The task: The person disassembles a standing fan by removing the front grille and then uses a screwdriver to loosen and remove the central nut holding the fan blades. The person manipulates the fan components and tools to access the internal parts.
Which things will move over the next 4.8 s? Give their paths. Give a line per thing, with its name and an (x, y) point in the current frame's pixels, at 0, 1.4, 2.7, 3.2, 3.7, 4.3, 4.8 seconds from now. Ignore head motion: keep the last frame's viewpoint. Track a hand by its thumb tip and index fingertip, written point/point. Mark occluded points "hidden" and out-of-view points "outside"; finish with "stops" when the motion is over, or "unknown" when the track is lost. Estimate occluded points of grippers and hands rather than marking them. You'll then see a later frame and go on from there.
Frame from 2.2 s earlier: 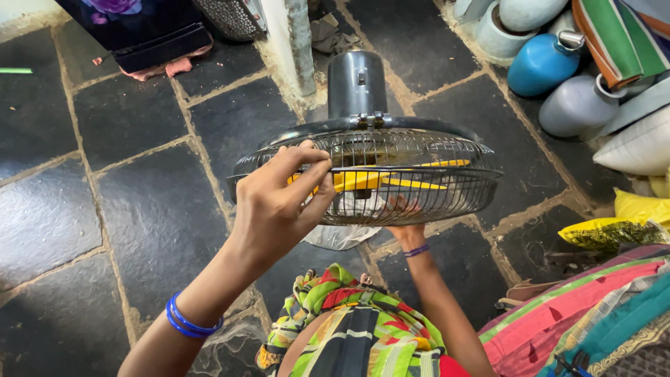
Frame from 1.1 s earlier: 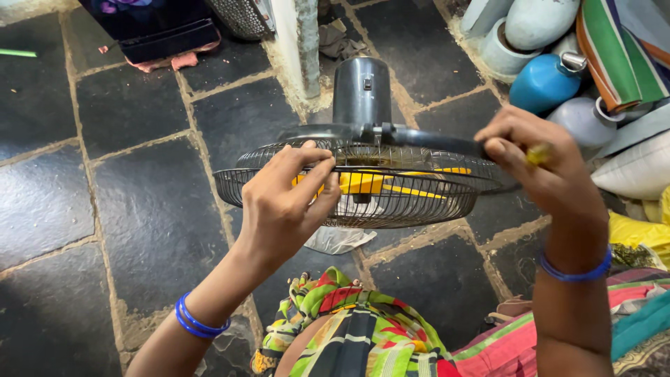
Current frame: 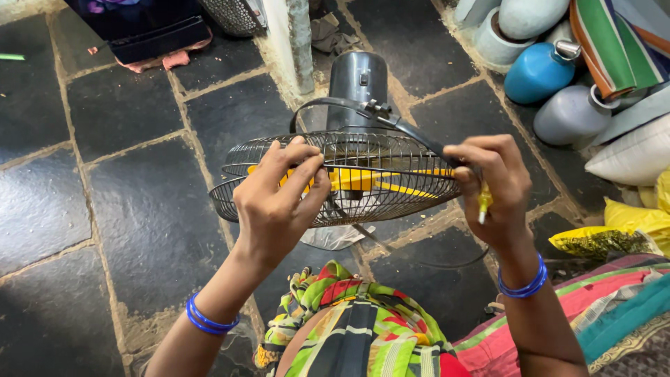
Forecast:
black plastic grille rim ring: (382, 115) (279, 129) (340, 139) (341, 145) (349, 144) stops
front wire fan grille: (343, 195) (345, 198) (348, 197) (343, 191) (349, 183) (360, 181) (358, 185)
yellow screwdriver: (485, 199) (323, 102) (412, 114) (429, 119) (393, 144) (385, 143) (417, 134)
left hand: (318, 170)/(318, 158) (329, 170)/(325, 152) (326, 174)/(324, 158) (327, 174)/(320, 167) (335, 171)/(326, 162) (338, 171)/(328, 165) (339, 174)/(331, 164)
right hand: (454, 162)/(455, 143) (312, 122)/(307, 113) (383, 132)/(391, 131) (405, 140)/(423, 86) (411, 148)/(400, 137) (408, 156)/(393, 134) (420, 143)/(388, 129)

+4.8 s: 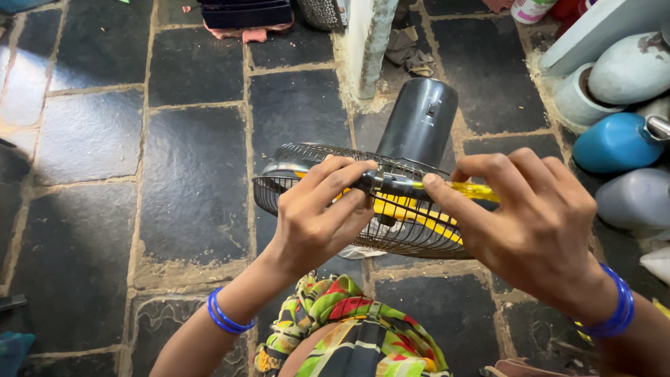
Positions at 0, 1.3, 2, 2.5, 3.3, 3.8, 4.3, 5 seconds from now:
front wire fan grille: (382, 221) (371, 221) stops
yellow screwdriver: (459, 190) (438, 197) (456, 198) (448, 195) (433, 196) (423, 193) (442, 200) (431, 197)
right hand: (459, 199)/(429, 176) (470, 224)/(432, 182) (467, 205)/(434, 188) (457, 205)/(437, 182) (455, 188)/(449, 189) (459, 212)/(436, 194) (460, 221)/(429, 186) (448, 214)/(443, 189)

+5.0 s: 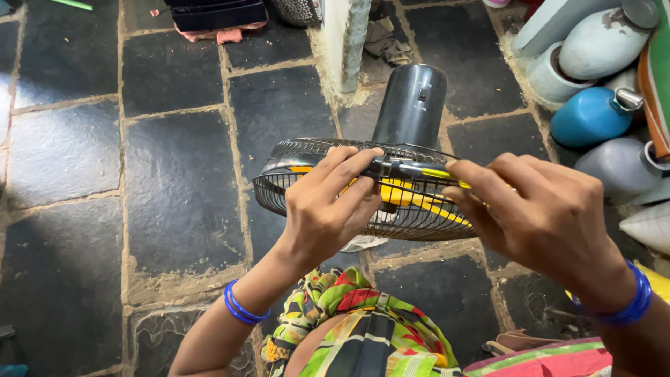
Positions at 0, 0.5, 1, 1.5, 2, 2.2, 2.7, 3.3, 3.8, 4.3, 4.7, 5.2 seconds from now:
yellow screwdriver: (444, 176) (482, 188) (467, 185) (459, 180) (463, 184) (455, 179) (457, 181) (456, 176) (460, 178) (471, 180) (517, 198) (512, 224)
right hand: (462, 191)/(456, 166) (486, 187)/(453, 173) (481, 190)/(468, 168) (467, 188)/(476, 158) (473, 185)/(470, 166) (472, 186)/(473, 163) (465, 195)/(477, 165) (470, 182)/(472, 159) (469, 183)/(471, 155) (477, 181)/(473, 174) (502, 204)/(496, 161) (488, 227)/(493, 198)

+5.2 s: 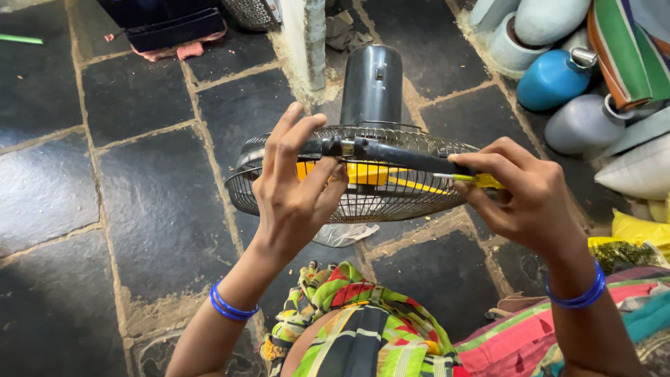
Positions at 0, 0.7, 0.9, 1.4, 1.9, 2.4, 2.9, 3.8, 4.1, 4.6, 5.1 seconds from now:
black plastic grille rim ring: (361, 148) (367, 145) (367, 146) (379, 160) (388, 165) (372, 161) (355, 161) (312, 121) (307, 92) (302, 79) (312, 92)
yellow screwdriver: (476, 179) (480, 189) (482, 188) (481, 216) (459, 233) (463, 237) (457, 238) (474, 262) stops
left hand: (338, 168)/(334, 161) (330, 167)/(329, 157) (329, 169)/(327, 156) (330, 165)/(333, 155) (330, 167)/(333, 158) (330, 168)/(329, 158) (321, 172)/(318, 168) (324, 192)/(306, 182) (336, 211)/(294, 181) (318, 212)/(288, 195) (302, 208)/(262, 186)
right hand: (456, 186)/(455, 157) (467, 179)/(470, 156) (461, 178)/(494, 162) (473, 185)/(487, 180) (439, 200)/(471, 176) (428, 213)/(454, 188) (421, 207)/(443, 203) (447, 218)/(460, 220) (444, 221)/(456, 222) (443, 219)/(452, 219) (447, 222)/(457, 223)

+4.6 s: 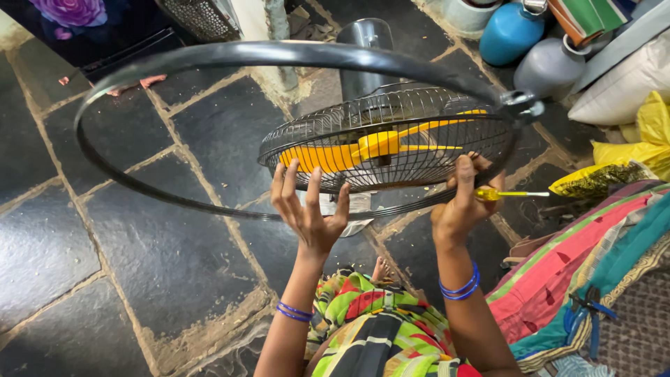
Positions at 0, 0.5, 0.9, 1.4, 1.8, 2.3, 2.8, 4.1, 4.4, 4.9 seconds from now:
black plastic grille rim ring: (304, 55) (315, 67) (336, 141) (352, 80) (346, 54) (338, 71) (343, 63) (353, 181) (350, 184) (378, 128)
front wire fan grille: (385, 155) (385, 156) (390, 167) (401, 165) (379, 164) (373, 165) (373, 166) (368, 168) (365, 176) (361, 176)
yellow screwdriver: (498, 194) (502, 196) (492, 200) (515, 189) (499, 192) (499, 188) (492, 189) (474, 180) (488, 179) (541, 129)
left hand: (344, 182)/(315, 169) (330, 180)/(289, 165) (297, 198)/(312, 193) (311, 186)/(322, 174) (292, 182)/(301, 167) (306, 185)/(315, 167) (322, 181)/(333, 162) (327, 181)/(343, 159) (325, 182)/(342, 161) (322, 184)/(340, 162)
right hand: (465, 160)/(472, 159) (469, 163)/(477, 162) (455, 168)/(465, 174) (480, 159)/(489, 165) (468, 159)/(477, 167) (467, 158)/(474, 167) (461, 161)/(469, 168) (441, 161)/(470, 161) (445, 171)/(464, 167) (484, 147)/(500, 127)

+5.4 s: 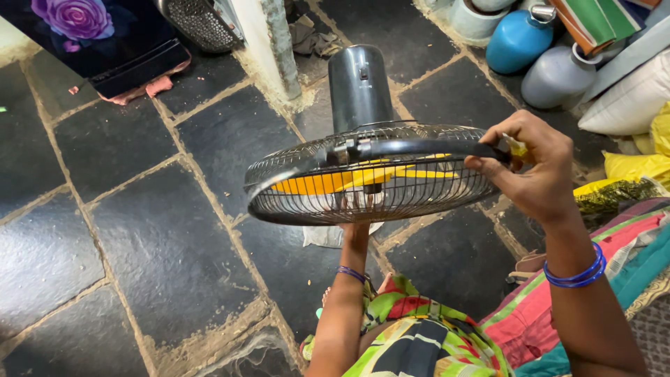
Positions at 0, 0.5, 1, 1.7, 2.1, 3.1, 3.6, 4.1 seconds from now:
black plastic grille rim ring: (366, 150) (359, 144) (349, 147) (359, 160) (354, 164) (352, 157) (354, 156) (364, 154)
yellow screwdriver: (516, 149) (513, 142) (488, 135) (497, 134) (489, 144) (489, 148) (496, 148) (502, 141)
right hand: (469, 158)/(489, 143) (461, 158)/(479, 140) (445, 158)/(466, 129) (467, 145)/(471, 126) (454, 144)/(466, 127) (457, 145)/(467, 133) (460, 148)/(472, 129) (468, 151)/(478, 131)

